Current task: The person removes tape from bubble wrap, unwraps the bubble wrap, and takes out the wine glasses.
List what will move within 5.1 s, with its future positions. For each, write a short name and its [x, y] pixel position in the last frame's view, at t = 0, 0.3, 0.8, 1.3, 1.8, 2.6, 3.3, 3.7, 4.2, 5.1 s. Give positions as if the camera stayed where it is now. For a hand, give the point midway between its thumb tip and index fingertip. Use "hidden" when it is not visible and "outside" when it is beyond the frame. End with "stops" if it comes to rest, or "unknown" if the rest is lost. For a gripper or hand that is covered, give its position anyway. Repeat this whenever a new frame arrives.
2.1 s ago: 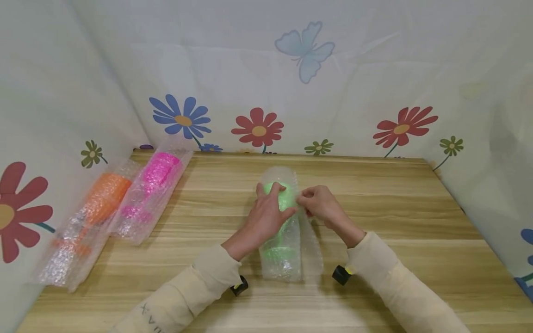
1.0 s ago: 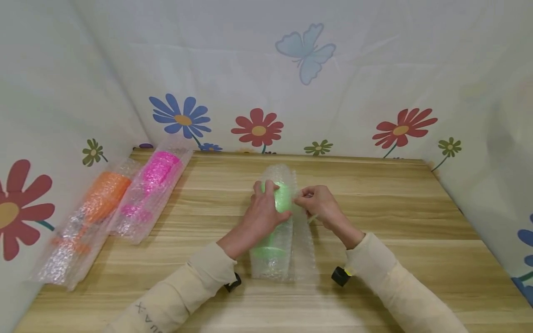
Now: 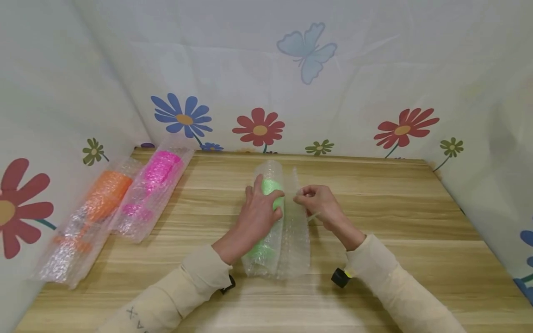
green plastic wine glass: [266, 215] [266, 214] [263, 214] [261, 214] [257, 214] [253, 214] [253, 213] [252, 213] [258, 215] [257, 214]
clear bubble wrap sheet: [277, 224] [278, 224] [276, 224] [275, 223] [272, 223] [273, 222] [276, 224] [276, 225] [288, 229] [290, 231]
left hand: [275, 200] [276, 200] [276, 203] [274, 203] [270, 202] [263, 200] [263, 200] [259, 199] [269, 202] [268, 203]
right hand: [290, 197] [289, 201] [293, 201] [295, 204] [295, 203] [297, 204] [301, 210] [302, 209] [312, 210] [305, 206]

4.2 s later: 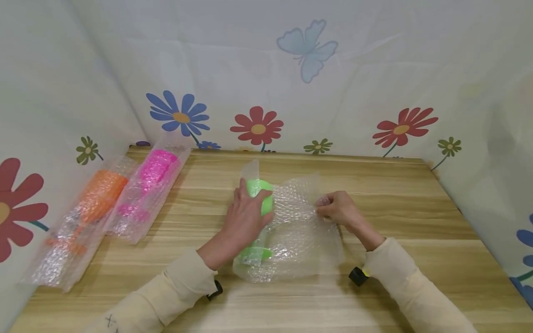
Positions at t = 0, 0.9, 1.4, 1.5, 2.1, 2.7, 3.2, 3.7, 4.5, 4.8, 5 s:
green plastic wine glass: [257, 215] [256, 214] [255, 215] [255, 216] [256, 216] [252, 217] [250, 217] [251, 219] [249, 219] stops
left hand: [268, 201] [267, 203] [263, 202] [263, 202] [260, 202] [258, 200] [255, 203] [256, 206] [250, 205] stops
right hand: [311, 210] [303, 205] [294, 218] [295, 222] [298, 223] [289, 221] [283, 221] [287, 226] [284, 220] stops

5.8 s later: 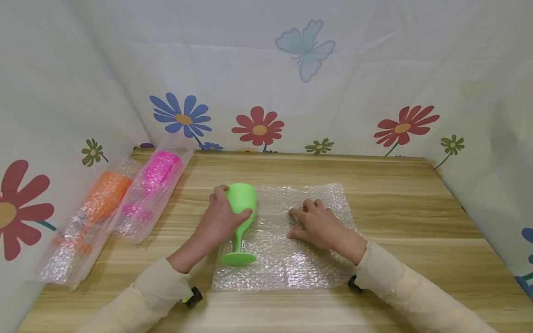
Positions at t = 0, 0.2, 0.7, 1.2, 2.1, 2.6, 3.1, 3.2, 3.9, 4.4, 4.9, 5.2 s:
green plastic wine glass: [241, 219] [240, 219] [239, 219] [237, 217] [240, 207] [241, 201] [240, 205] [239, 207] [236, 214] [236, 206] [235, 193] [237, 183]
left hand: [234, 199] [232, 199] [229, 197] [226, 195] [227, 183] [229, 185] [228, 194] [230, 195] [228, 209] [229, 200] [229, 188] [231, 178]

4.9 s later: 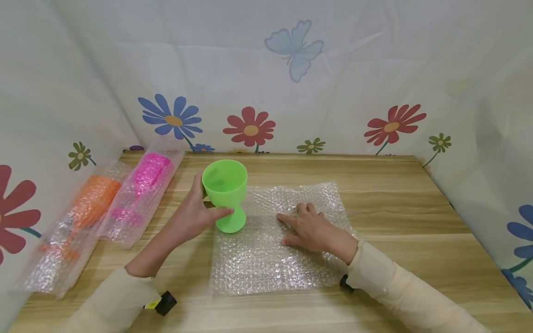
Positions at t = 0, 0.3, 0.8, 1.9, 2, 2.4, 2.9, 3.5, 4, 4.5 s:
green plastic wine glass: [227, 194] [228, 184] [228, 170] [222, 149] [221, 149] stops
clear bubble wrap sheet: [281, 237] [281, 237] [281, 237] [283, 238] [283, 237] [283, 237] [283, 237] [287, 238] [286, 240] [303, 233]
left hand: [220, 189] [222, 179] [221, 164] [216, 144] [215, 144] [211, 143] stops
right hand: [274, 227] [274, 227] [274, 226] [275, 226] [275, 226] [274, 226] [274, 227] [293, 206] [305, 206] [322, 199]

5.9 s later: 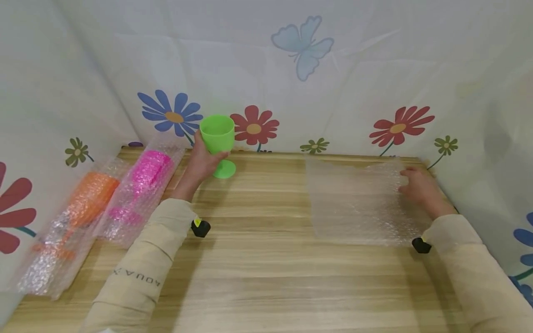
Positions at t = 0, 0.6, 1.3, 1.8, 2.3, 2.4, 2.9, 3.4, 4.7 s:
clear bubble wrap sheet: [366, 201] [379, 198] [383, 197] [386, 197] stops
pink wine glass in bubble wrap: [141, 194] [141, 194] [141, 194] [141, 194] [141, 194] [141, 194] [146, 189] [144, 192] [159, 214]
left hand: [212, 140] [212, 140] [212, 140] [212, 140] [211, 142] [206, 143] [150, 153] [153, 167] [162, 187]
right hand: [392, 179] [402, 182] [405, 182] [401, 183] [402, 185] [402, 185] [402, 185] [402, 185] [406, 181]

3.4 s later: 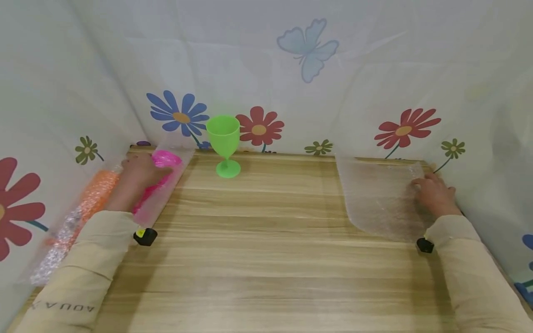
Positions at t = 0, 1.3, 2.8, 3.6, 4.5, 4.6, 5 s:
pink wine glass in bubble wrap: [150, 191] [164, 212] [181, 214] [204, 227] [231, 231] [234, 231] [241, 234]
left hand: [160, 166] [168, 186] [172, 195] [193, 201] [219, 205] [222, 206] [228, 207]
right hand: [408, 188] [412, 183] [408, 183] [401, 185] [363, 190] [358, 191] [342, 195]

